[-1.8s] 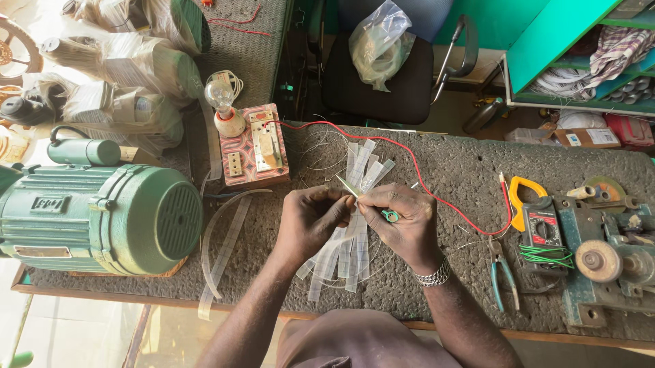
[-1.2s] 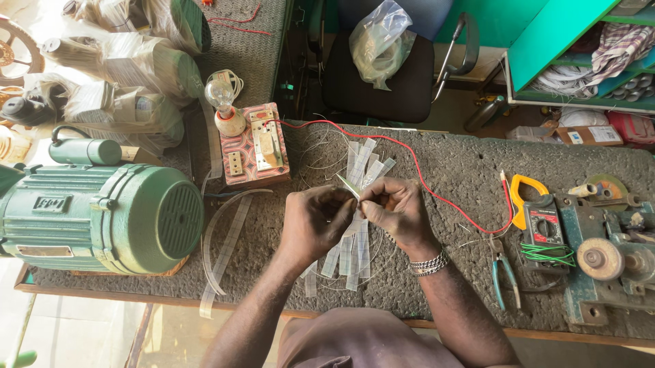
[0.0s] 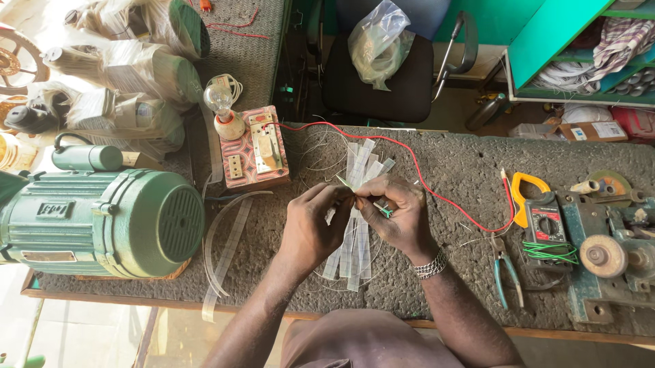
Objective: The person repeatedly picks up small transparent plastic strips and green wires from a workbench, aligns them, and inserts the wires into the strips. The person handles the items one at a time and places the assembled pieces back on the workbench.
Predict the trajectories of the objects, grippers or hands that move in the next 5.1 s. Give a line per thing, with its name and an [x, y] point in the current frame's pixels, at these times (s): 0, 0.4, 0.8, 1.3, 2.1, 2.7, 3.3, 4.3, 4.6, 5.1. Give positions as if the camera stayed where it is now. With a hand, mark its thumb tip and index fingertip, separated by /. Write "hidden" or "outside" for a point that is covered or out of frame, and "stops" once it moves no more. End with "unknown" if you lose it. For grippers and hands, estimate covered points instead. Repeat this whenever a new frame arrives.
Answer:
transparent plastic strip: [331, 216] [315, 215] [325, 219] [333, 187] [331, 204] [347, 216] [322, 247] [331, 248] [325, 243] [331, 216]
left hand: [348, 202]/[347, 197] [334, 201]/[336, 195] [347, 203]/[346, 192] [355, 207]/[352, 202] [321, 175]/[324, 162] [354, 209]/[352, 180] [346, 197]/[348, 201] [344, 191]/[341, 186] [340, 192]/[340, 183] [349, 202]/[348, 197]
right hand: [358, 200]/[361, 195] [380, 194]/[380, 191] [359, 204]/[362, 202] [362, 200]/[363, 196] [342, 260]/[345, 262] [358, 188]/[359, 181] [356, 203]/[356, 197] [350, 198]/[356, 193] [350, 204]/[355, 189] [357, 200]/[361, 197]

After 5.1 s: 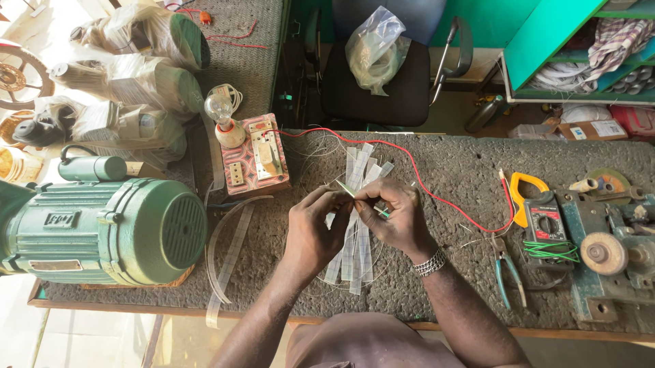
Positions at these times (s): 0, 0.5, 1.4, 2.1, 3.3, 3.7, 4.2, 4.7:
transparent plastic strip: [331, 219] [318, 216] [316, 220] [335, 225] [330, 234] stops
curved transparent plastic strip: [214, 233] [214, 233] [214, 233] [214, 233] [201, 253] [214, 238] [323, 249] [325, 266]
left hand: [348, 205]/[347, 200] [333, 203]/[334, 198] [345, 215]/[339, 209] [321, 218]/[320, 210] [245, 207]/[241, 194] [255, 199]/[254, 196] [344, 214]/[336, 203] [347, 212]/[348, 206]
right hand: [356, 203]/[360, 200] [374, 199]/[375, 197] [366, 206]/[365, 204] [385, 164]/[386, 163] [364, 203]/[367, 188] [350, 203]/[353, 194] [355, 198]/[355, 191] [358, 209]/[359, 202]

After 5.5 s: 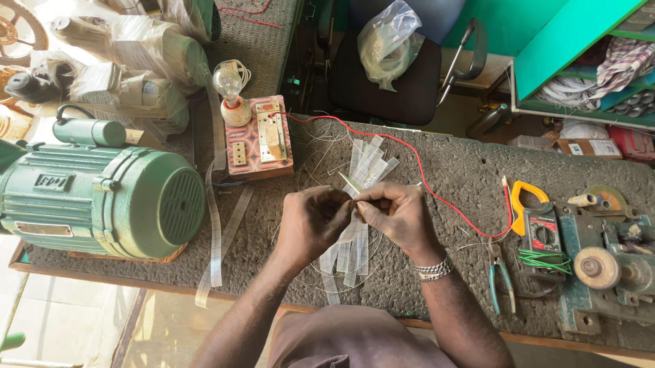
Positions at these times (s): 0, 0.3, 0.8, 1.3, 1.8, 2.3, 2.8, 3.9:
curved transparent plastic strip: [329, 261] [327, 255] [337, 243] [331, 214] [330, 218] [328, 217] [333, 212] [352, 217]
left hand: [348, 207]/[346, 206] [337, 197]/[339, 194] [360, 202]/[351, 185] [350, 196]/[349, 189] [341, 201]/[342, 195] [349, 199]/[352, 189] [350, 211]/[348, 204] [356, 212]/[353, 177]
right hand: [360, 208]/[359, 202] [377, 202]/[374, 199] [360, 202]/[366, 188] [358, 196]/[361, 190] [373, 193]/[377, 194] [360, 200]/[364, 196] [361, 202]/[365, 202] [361, 186]/[361, 179]

